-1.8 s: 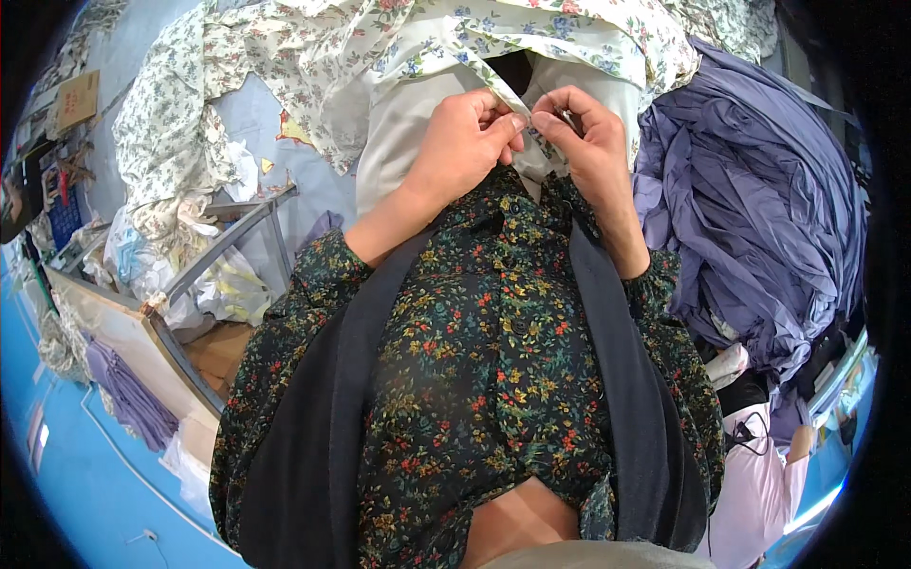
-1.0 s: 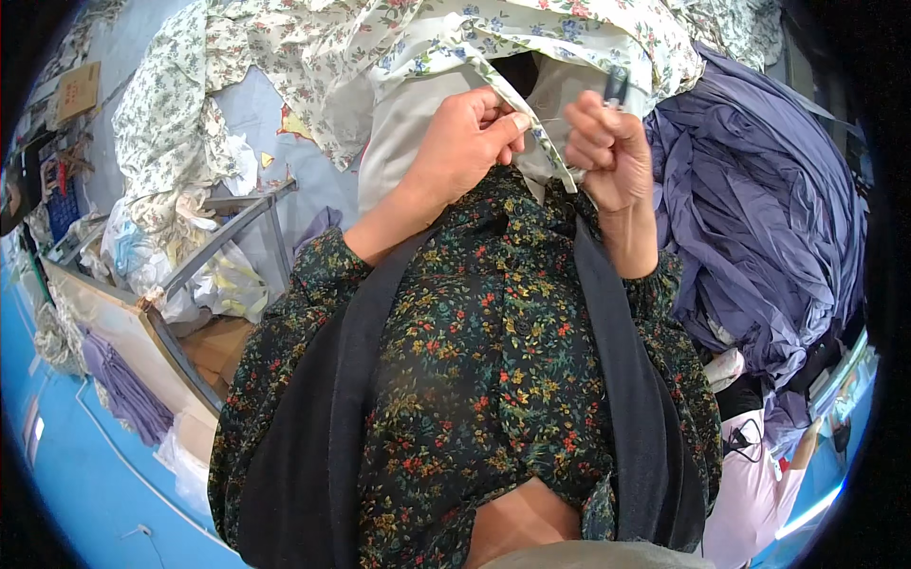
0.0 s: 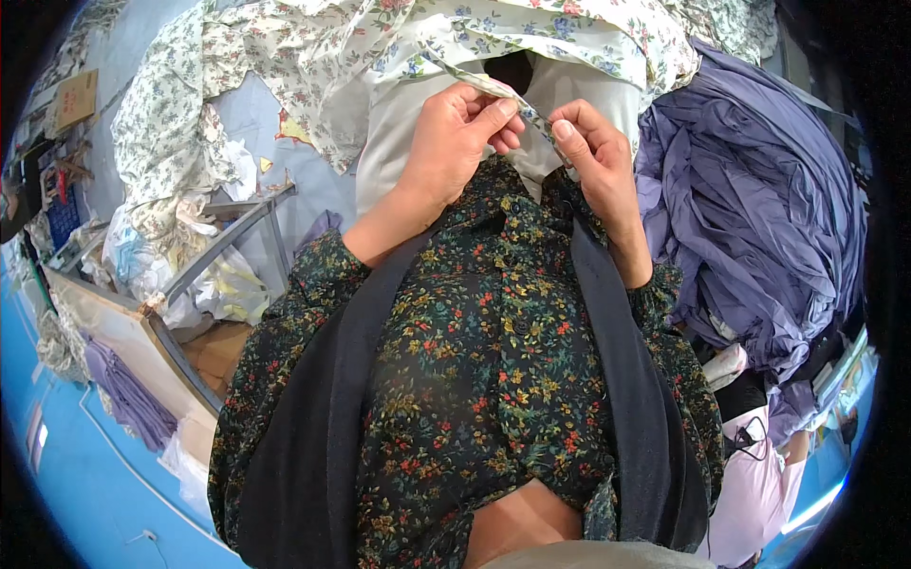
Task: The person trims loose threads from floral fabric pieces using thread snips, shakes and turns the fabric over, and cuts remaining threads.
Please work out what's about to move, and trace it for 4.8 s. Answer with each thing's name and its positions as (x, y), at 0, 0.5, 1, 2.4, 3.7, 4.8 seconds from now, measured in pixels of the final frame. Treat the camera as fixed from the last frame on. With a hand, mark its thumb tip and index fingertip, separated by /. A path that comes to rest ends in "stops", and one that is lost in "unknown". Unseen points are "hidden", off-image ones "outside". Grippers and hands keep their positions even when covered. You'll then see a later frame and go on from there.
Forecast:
black thread snips: (558, 128) (586, 126) (579, 116) (580, 114) (555, 123) hidden
white floral fabric piece with ties: (484, 28) (486, 29) (487, 29) (487, 29) (486, 27) outside
left hand: (514, 101)/(518, 98) (502, 93)/(506, 100) (536, 126)/(539, 120) (526, 112)/(530, 102) (523, 106)/(522, 109) (449, 28)/outside
right hand: (559, 122)/(556, 131) (576, 130)/(566, 127) (565, 127)/(560, 128) (559, 124)/(553, 127) (559, 121)/(564, 133) unknown

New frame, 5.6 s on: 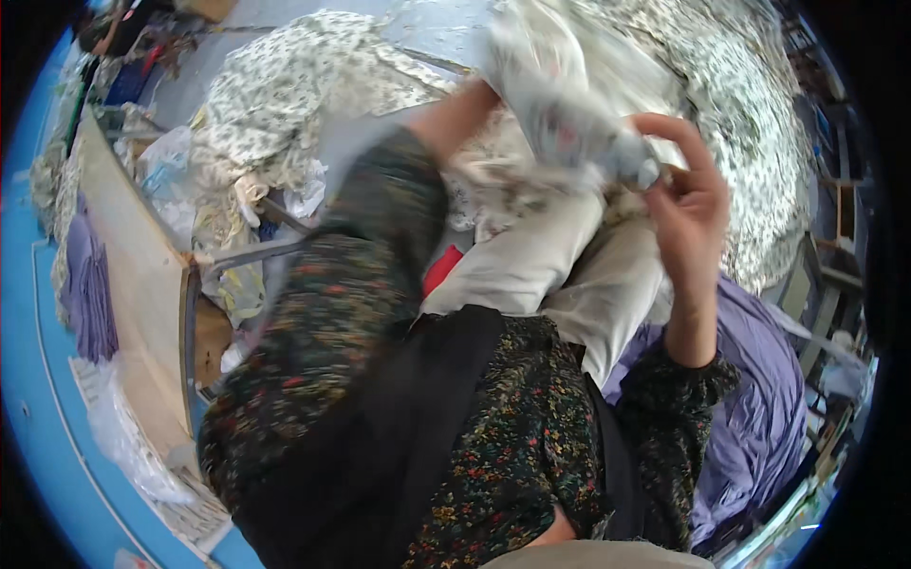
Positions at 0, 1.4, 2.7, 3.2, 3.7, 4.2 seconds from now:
white floral fabric piece with ties: (548, 100) (357, 52) (357, 52) (357, 52) (357, 52) hidden
white floral fabric piece with ties: hidden (637, 138) (613, 160) (613, 176) (724, 221) (716, 202)
left hand: (532, 156)/(530, 137) (456, 188)/(454, 196) (343, 122)/(341, 130) (519, 155)/(518, 150) (700, 189)/(726, 167) (561, 23)/(581, 10)
right hand: (647, 164)/(645, 131) (730, 127)/(729, 130) (702, 248)/(699, 250) (732, 194)/(739, 201) (804, 452)/(806, 437) (809, 395)/(812, 388)

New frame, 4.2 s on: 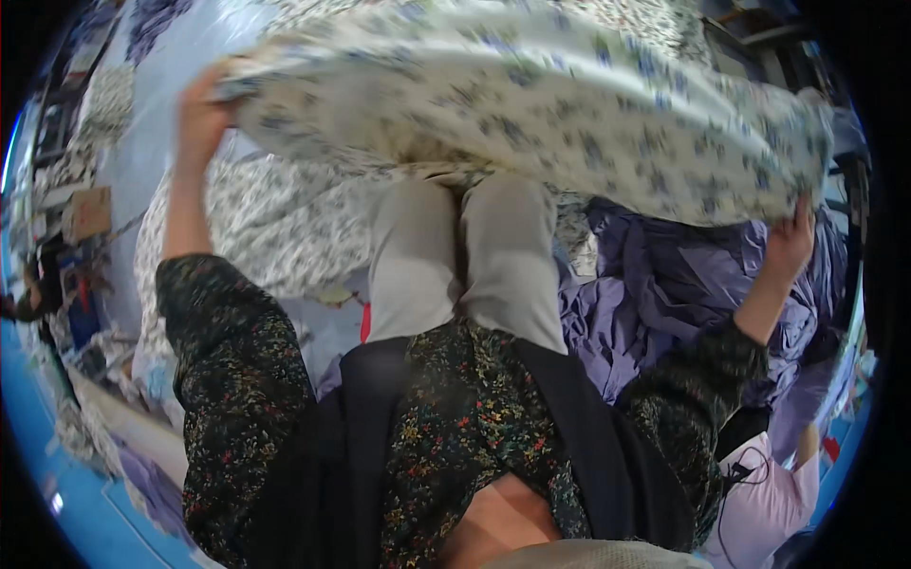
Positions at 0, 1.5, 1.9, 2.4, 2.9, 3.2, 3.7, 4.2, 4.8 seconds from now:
black thread snips: hidden (588, 223) (584, 224) (572, 248) (473, 309) (464, 306) (450, 328) (446, 326) (448, 320)
white floral fabric piece with ties: (498, 107) (428, 229) (449, 213) (413, 267) (394, 287) (395, 283) (386, 289) stops
left hand: (242, 97)/(244, 69) (460, 280)/(449, 260) (432, 330)/(424, 321) (426, 334)/(418, 332) (434, 370)/(413, 368) (430, 327)/(427, 343) (424, 331)/(429, 329) stops
right hand: (808, 206)/(807, 194) (562, 228)/(563, 212) (566, 229)/(567, 212) (569, 255)/(565, 234) (455, 320)/(463, 329) (445, 319)/(460, 330) (442, 334)/(453, 320) (438, 331)/(444, 321) (443, 323)/(449, 315)

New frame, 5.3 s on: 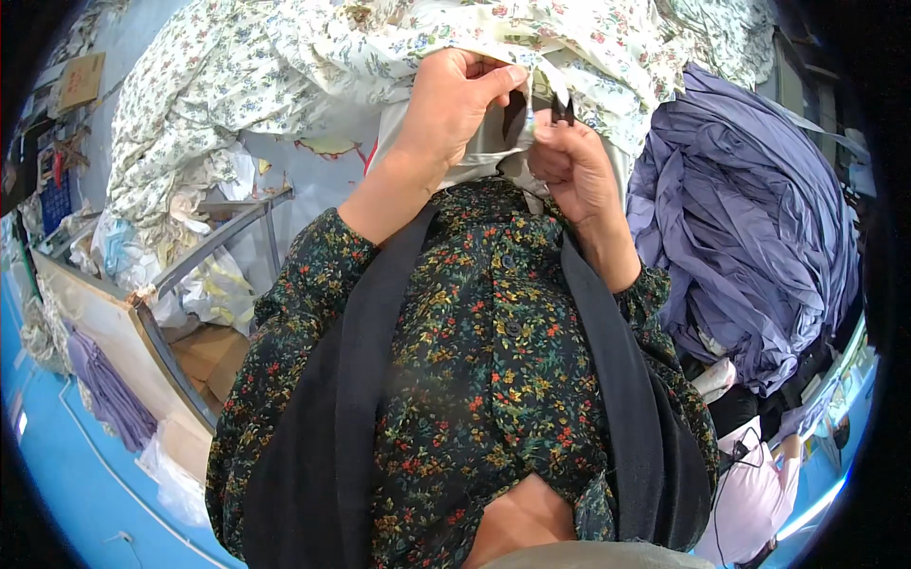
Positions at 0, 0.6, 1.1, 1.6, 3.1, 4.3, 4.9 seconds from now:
black thread snips: (562, 111) (562, 114) (579, 128) (589, 128) (588, 135) (604, 160) (602, 152)
white floral fabric piece with ties: (463, 31) (474, 37) (477, 44) (476, 49) (476, 48) (471, 39) (481, 51)
left hand: (526, 75)/(525, 74) (533, 81)/(533, 86) (538, 105)/(536, 117) (542, 125)/(535, 131) (536, 114)/(541, 120) (514, 99)/(514, 92) (551, 115)/(557, 122)
right hand: (549, 122)/(539, 132) (539, 116)/(540, 105) (561, 131)/(544, 139) (566, 129)/(561, 125) (559, 145)/(559, 138) (586, 167)/(582, 163) (582, 161)/(576, 154)

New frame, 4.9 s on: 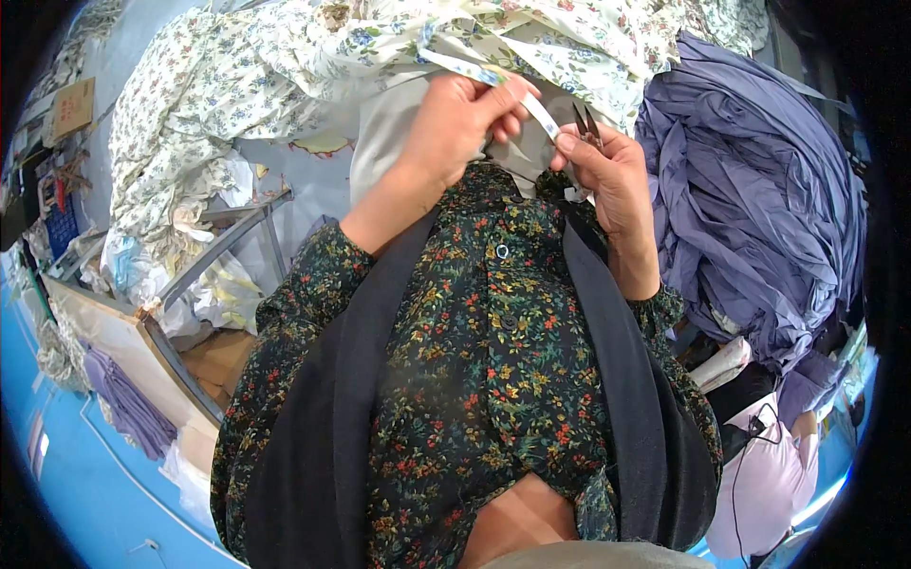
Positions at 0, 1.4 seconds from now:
black thread snips: (588, 128) (614, 146)
left hand: (527, 93)/(536, 100) (539, 113)/(538, 122)
right hand: (567, 140)/(561, 132) (586, 142)/(586, 133)

